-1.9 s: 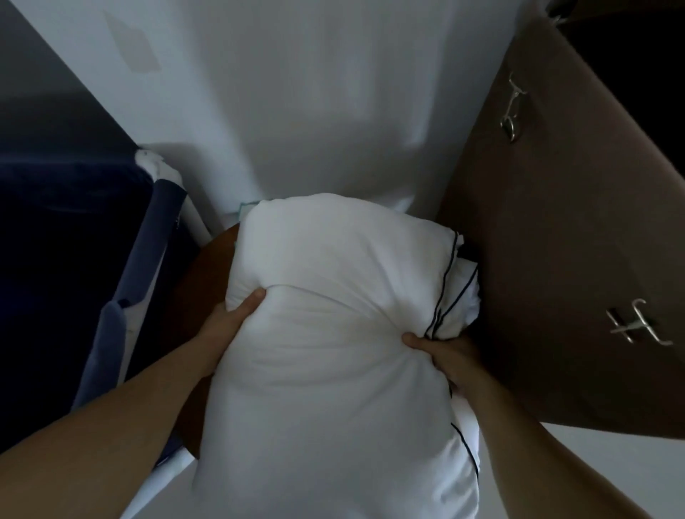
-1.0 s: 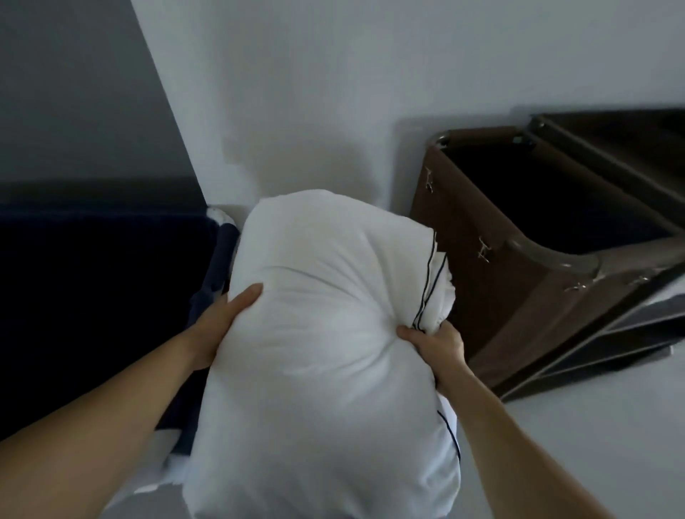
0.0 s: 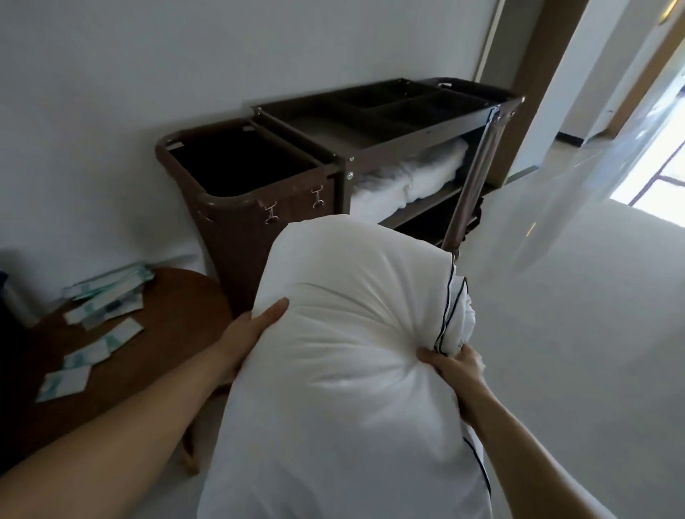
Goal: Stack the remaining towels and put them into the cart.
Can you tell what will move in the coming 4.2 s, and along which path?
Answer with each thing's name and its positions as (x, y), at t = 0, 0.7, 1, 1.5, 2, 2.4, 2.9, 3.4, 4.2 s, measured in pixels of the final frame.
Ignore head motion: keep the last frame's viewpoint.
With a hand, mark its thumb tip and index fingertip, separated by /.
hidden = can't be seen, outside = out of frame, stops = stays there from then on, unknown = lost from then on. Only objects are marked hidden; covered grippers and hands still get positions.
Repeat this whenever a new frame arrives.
white pillow with dark piping: (353, 375) (454, 292) (447, 281) (421, 266) (393, 266) (400, 263) (395, 264) (399, 266) (394, 264)
left hand: (288, 299)/(287, 308) (424, 244)/(407, 260) (420, 236)/(401, 256) (391, 246)/(374, 250) (364, 250)/(344, 253) (424, 272)/(403, 246) (405, 259)/(390, 234) (408, 255)/(395, 229) (396, 269)/(386, 239)
right hand: (416, 357)/(431, 341) (498, 295)/(509, 294) (478, 276)/(484, 279) (429, 246)/(431, 242) (399, 238)/(399, 237) (396, 235)/(398, 237) (421, 231)/(407, 236) (416, 253)/(410, 257) (401, 271)/(396, 243)

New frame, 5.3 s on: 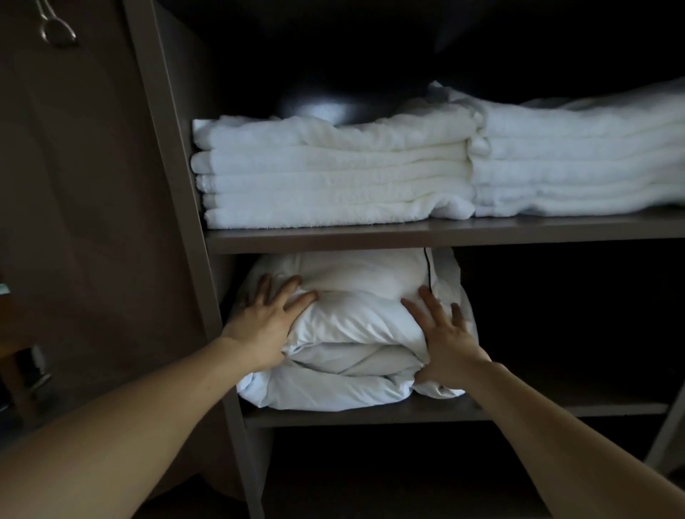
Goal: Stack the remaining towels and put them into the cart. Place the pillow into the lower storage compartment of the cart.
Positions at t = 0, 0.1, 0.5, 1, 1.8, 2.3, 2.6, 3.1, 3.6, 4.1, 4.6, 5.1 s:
white pillow with dark piping: (348, 330) (351, 331) (351, 333) (277, 197) stops
left hand: (288, 346)/(313, 289) (289, 339)/(302, 290) (273, 342)/(293, 279) (27, 112)/(78, 57) unknown
right hand: (409, 385)/(406, 294) (412, 386)/(405, 294) (421, 364)/(408, 280) (124, 127)/(221, 102) unknown

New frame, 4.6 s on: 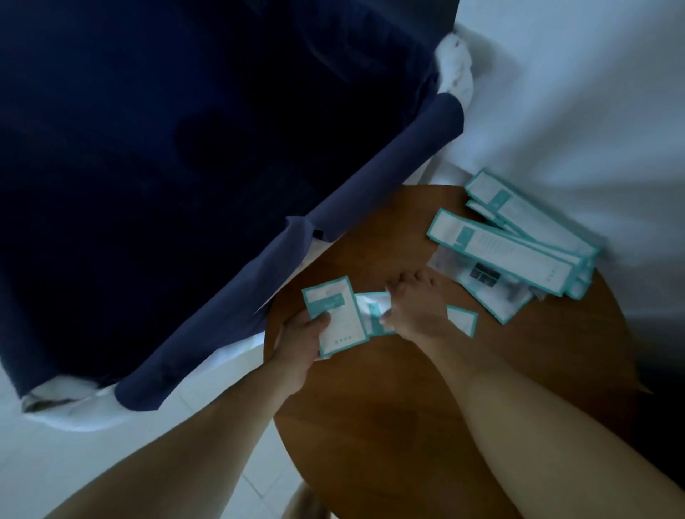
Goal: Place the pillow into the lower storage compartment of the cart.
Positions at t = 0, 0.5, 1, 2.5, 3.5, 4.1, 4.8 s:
small white and teal packet: (335, 316) (399, 289) outside hidden hidden hidden hidden
small white and teal packet: (377, 314) (445, 279) outside hidden hidden hidden hidden
left hand: (329, 314)/(332, 306) (388, 290)/(392, 281) outside/(649, 432) unknown
right hand: (382, 309)/(392, 287) (449, 287)/(441, 302) outside unknown

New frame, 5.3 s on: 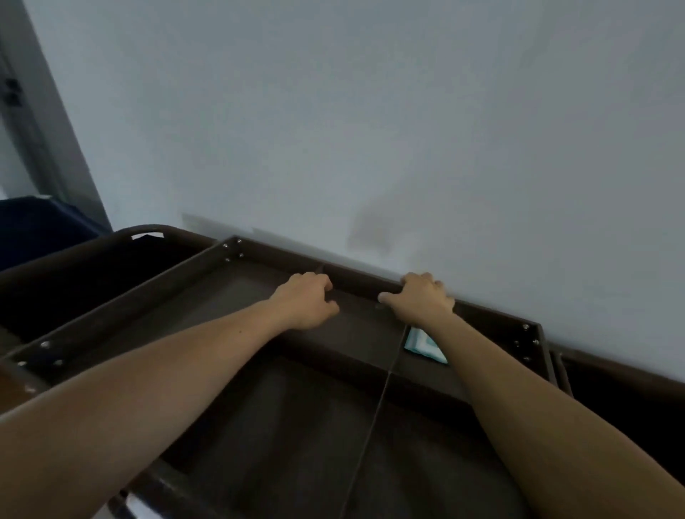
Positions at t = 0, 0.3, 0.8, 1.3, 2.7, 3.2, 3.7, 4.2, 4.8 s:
left hand: (337, 302)/(331, 280) (195, 295)/(193, 275) outside outside (35, 279)/(42, 279) (77, 318)/(84, 319) (93, 322)/(99, 324) (89, 321)/(93, 323) (90, 321)/(94, 323)
right hand: (380, 295)/(404, 286) (226, 291)/(256, 259) outside outside (65, 294)/(86, 298) (92, 324)/(119, 333) (112, 320)/(117, 323) (124, 328)/(138, 330) (123, 330)/(125, 336)

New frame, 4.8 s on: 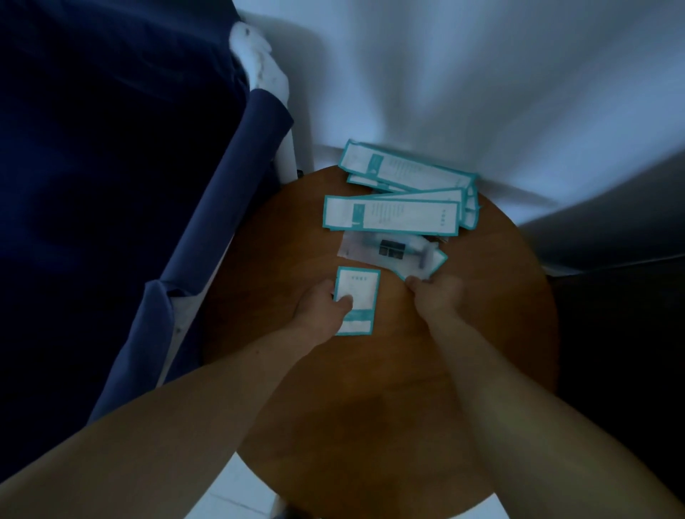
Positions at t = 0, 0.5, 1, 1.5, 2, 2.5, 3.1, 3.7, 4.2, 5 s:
small white and teal packet: (355, 301) (354, 304) (356, 305) (357, 266) (405, 469) hidden hidden hidden hidden hidden
small white and teal packet: (422, 264) (397, 302) (425, 299) (481, 296) outside hidden hidden hidden hidden hidden
translucent packet with dark label: (390, 249) (384, 275) (382, 296) stops
left hand: (350, 295)/(345, 288) (350, 301)/(346, 295) (347, 299)/(342, 294) (340, 252)/(337, 258) outside/(445, 493) unknown
right hand: (404, 279)/(413, 287) (396, 318)/(428, 299) (414, 324)/(431, 318) (488, 290)/(492, 271) outside unknown

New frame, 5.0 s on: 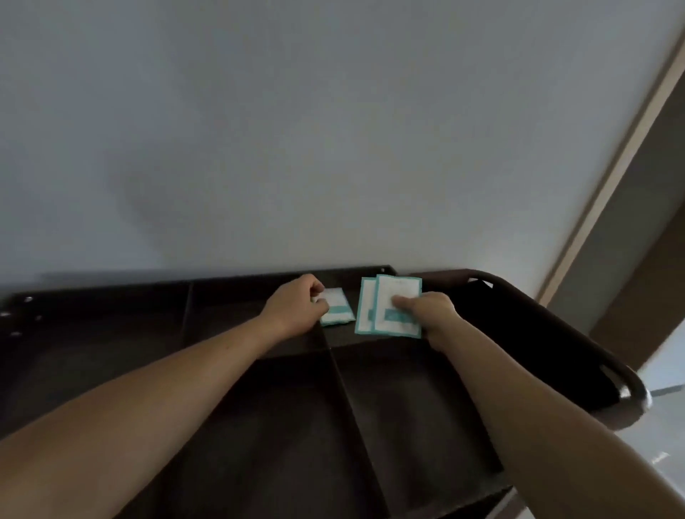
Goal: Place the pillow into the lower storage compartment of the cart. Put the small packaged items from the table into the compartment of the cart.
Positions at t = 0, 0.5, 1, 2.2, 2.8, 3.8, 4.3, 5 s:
small white and teal packet: (367, 305) (332, 304) (330, 306) hidden hidden hidden hidden hidden
small white and teal packet: (398, 306) (354, 298) (348, 305) hidden hidden hidden hidden hidden
left hand: (324, 301)/(320, 290) (290, 298)/(279, 285) (286, 303)/(273, 290) unknown
right hand: (388, 304)/(394, 306) (346, 298)/(354, 299) (348, 301)/(358, 300) outside unknown

